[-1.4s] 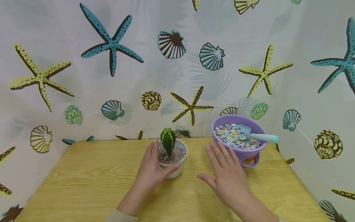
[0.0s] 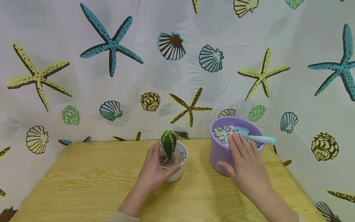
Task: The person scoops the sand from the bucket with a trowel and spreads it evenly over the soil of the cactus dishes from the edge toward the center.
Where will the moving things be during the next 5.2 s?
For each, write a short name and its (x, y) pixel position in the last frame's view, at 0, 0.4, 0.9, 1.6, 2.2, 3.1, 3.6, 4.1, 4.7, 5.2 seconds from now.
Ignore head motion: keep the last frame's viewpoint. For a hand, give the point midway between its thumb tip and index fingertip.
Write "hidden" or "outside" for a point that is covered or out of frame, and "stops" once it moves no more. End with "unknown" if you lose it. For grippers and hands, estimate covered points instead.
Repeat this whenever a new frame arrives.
small cactus in white pot: (172, 160) (173, 161) (174, 164) (175, 165) (175, 167) hidden hidden (175, 166) stops
light blue plastic trowel: (253, 138) (253, 138) (253, 138) (253, 138) (251, 137) (252, 137) (253, 132) (259, 129) (262, 134) (259, 139)
right hand: (209, 146) (219, 141) (232, 135) (241, 131) (243, 133) (240, 139) (243, 132) (248, 127) (253, 131) (251, 134)

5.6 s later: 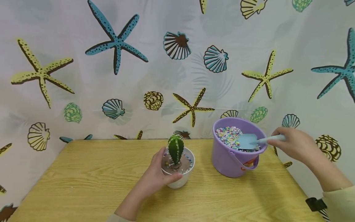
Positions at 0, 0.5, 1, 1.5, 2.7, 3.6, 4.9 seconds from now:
light blue plastic trowel: (261, 141) (259, 142) (255, 141) (255, 141) (250, 140) (252, 141) (253, 140)
right hand: (251, 138) (249, 138) (245, 137) (244, 139) (238, 137) (240, 139) (243, 138)

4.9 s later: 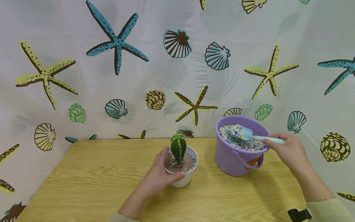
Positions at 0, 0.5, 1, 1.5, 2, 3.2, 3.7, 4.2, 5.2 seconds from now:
light blue plastic trowel: (257, 138) (256, 137) (257, 137) (256, 138) (254, 138) (241, 146) (234, 150) (227, 153) (219, 156)
right hand: (246, 136) (247, 136) (246, 136) (246, 136) (244, 136) (234, 144) (228, 147) (222, 149) (214, 153)

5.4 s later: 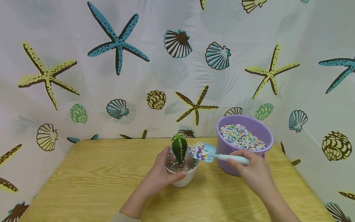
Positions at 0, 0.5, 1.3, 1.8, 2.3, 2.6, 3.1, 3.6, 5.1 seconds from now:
light blue plastic trowel: (219, 156) (216, 156) (212, 156) (210, 156) (209, 155) (210, 155) (210, 154) (210, 153) (210, 151)
right hand: (214, 153) (211, 153) (207, 153) (206, 153) stops

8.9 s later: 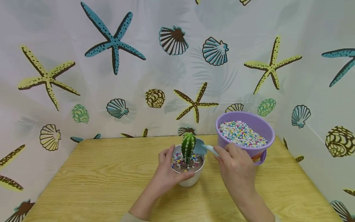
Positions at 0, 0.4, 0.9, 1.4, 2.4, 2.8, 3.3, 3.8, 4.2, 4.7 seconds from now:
light blue plastic trowel: (207, 147) (209, 146) (215, 143) (226, 137) (249, 130) (256, 130) (263, 132) (269, 131) (270, 131) (273, 131)
right hand: (201, 147) (204, 145) (211, 143) (221, 139) (242, 130) (247, 129) (252, 130) (258, 130) (260, 129) (263, 128)

